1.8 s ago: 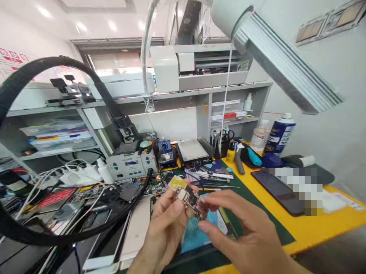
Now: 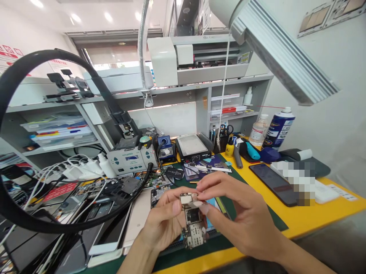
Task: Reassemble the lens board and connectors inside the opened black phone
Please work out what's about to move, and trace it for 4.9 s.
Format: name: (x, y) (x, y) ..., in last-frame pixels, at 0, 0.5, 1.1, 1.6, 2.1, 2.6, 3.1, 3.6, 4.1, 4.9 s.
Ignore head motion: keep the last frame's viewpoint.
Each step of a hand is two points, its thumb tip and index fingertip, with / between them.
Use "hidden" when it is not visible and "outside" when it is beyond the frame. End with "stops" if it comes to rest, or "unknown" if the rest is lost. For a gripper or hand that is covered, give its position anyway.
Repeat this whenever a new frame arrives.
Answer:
phone circuit board with camera lenses: (193, 221) (197, 220) (194, 213) (197, 215) (198, 216) (202, 214) (200, 199) (200, 195) (201, 196) (202, 199)
left hand: (182, 204)/(196, 193) (187, 208)/(199, 191) (187, 198)/(198, 190) (187, 202)/(198, 190) (191, 204)/(201, 190) (194, 203)/(204, 191) (199, 199)/(202, 195) (199, 195)/(200, 199) (199, 198)/(201, 205) (198, 198)/(200, 206)
right hand: (205, 204)/(200, 202) (214, 206)/(206, 210) (210, 206)/(201, 207) (221, 214)/(200, 212) (206, 210)/(206, 205) (205, 214)/(211, 215) (203, 201)/(206, 204) (202, 196)/(206, 202) (203, 202)/(206, 206) (207, 199)/(206, 200)

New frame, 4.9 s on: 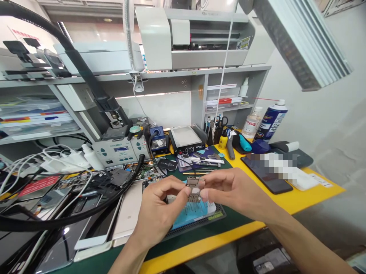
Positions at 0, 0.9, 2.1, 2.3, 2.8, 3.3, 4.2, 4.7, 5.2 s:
phone circuit board with camera lenses: (194, 190) (184, 191) (203, 190) (205, 189) (202, 191) (203, 198) (205, 198) (208, 202) (212, 206)
left hand: (190, 189)/(192, 197) (182, 186)/(177, 195) (194, 200)/(198, 198) (195, 199)/(198, 196) (195, 202)/(199, 201) (193, 203)/(198, 200) (195, 205)/(200, 201) (196, 205)/(205, 208) (197, 205)/(205, 214)
right hand: (200, 190)/(198, 191) (199, 197)/(188, 194) (218, 200)/(213, 200) (217, 198)/(212, 198) (213, 197)/(207, 201) (218, 201)/(213, 203) (219, 201)/(214, 203) (219, 199)/(217, 208) (224, 204)/(222, 211)

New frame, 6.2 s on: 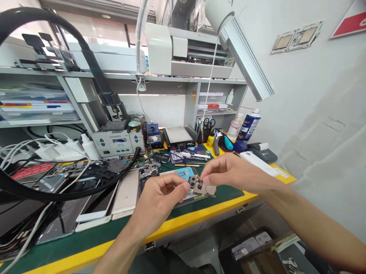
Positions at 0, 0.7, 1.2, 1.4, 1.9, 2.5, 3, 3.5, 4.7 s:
phone circuit board with camera lenses: (201, 186) (132, 175) (136, 171) (138, 173) (146, 160) (140, 161) (151, 157) (152, 158) (151, 169)
opened black phone: (146, 180) (146, 180) (146, 180) (146, 180) (146, 180) (150, 188) (149, 185) (147, 190) (151, 191)
left hand: (188, 181)/(187, 191) (120, 178)/(120, 183) (127, 172)/(125, 180) (128, 175)/(127, 180) (133, 178)/(131, 177) (150, 186)/(142, 182) (149, 182)/(143, 184) (144, 191)/(142, 191) (147, 194)/(144, 195)
right hand: (207, 185)/(203, 183) (184, 183)/(184, 181) (152, 176)/(152, 163) (145, 179)/(145, 167) (149, 165)/(151, 160) (142, 164)/(147, 162) (156, 161)/(158, 156) (160, 167)/(158, 153) (163, 172)/(159, 161)

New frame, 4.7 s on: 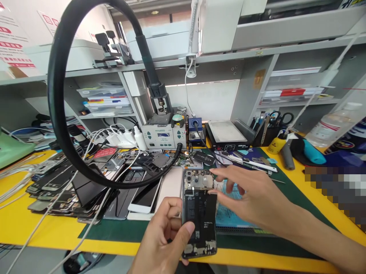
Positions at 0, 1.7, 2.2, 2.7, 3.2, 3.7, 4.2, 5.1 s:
phone circuit board with camera lenses: (200, 180) (201, 189) (202, 190) (203, 196) (201, 199) (199, 203) (203, 210) (203, 216)
opened black phone: (200, 213) hidden hidden (208, 231) (204, 237) (203, 242) (203, 249) (203, 252)
right hand: (216, 189)/(209, 172) (226, 202)/(211, 179) (222, 199)/(212, 179) (217, 203)/(211, 186) (215, 207)/(212, 195) (211, 210)/(207, 196) (206, 215)/(201, 199) (209, 201)/(206, 207)

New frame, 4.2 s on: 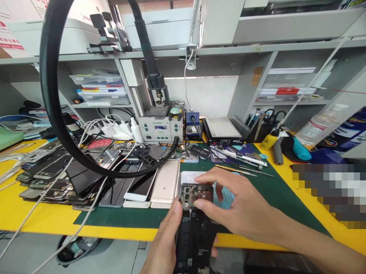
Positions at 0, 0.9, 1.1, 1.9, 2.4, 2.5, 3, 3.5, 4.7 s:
phone circuit board with camera lenses: (197, 196) (197, 201) (199, 201) (200, 205) (199, 207) (199, 206) (202, 207) (204, 208) (203, 210)
opened black phone: (195, 231) (195, 233) (196, 234) (195, 237) (195, 240) (195, 240) (199, 241) (200, 242) (198, 245)
left hand: (180, 196)/(206, 205) (183, 202)/(205, 206) (184, 203)/(199, 200) (184, 204)/(194, 197) (182, 205)/(205, 221) (184, 205)/(206, 219) (188, 205)/(211, 227) (190, 207)/(212, 231) (195, 215)/(202, 212)
right hand: (200, 200)/(195, 186) (203, 188)/(200, 193) (202, 189)/(202, 193) (205, 192)/(207, 198) (205, 201)/(201, 201) (206, 206)/(199, 199) (204, 212)/(198, 205) (204, 210)/(201, 210) (202, 214)/(198, 211)

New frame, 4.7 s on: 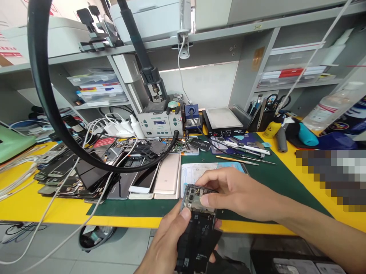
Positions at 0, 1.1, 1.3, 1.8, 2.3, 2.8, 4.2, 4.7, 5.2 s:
phone circuit board with camera lenses: (200, 199) (198, 202) (199, 201) (200, 200) (200, 200) (202, 203) (205, 212) (203, 209) (205, 210)
left hand: (192, 203)/(202, 201) (188, 209)/(189, 195) (190, 211)/(192, 199) (191, 206)/(198, 204) (191, 207)/(202, 205) (190, 204)/(195, 197) (201, 219)/(198, 204) (199, 216)/(202, 206) (210, 224)/(213, 210)
right hand: (199, 202)/(196, 199) (195, 198)/(194, 203) (195, 198)/(195, 206) (196, 209)/(197, 208) (195, 205)/(198, 208) (196, 206)/(197, 209) (199, 205)/(202, 213) (197, 207)/(201, 215) (200, 207)/(200, 215)

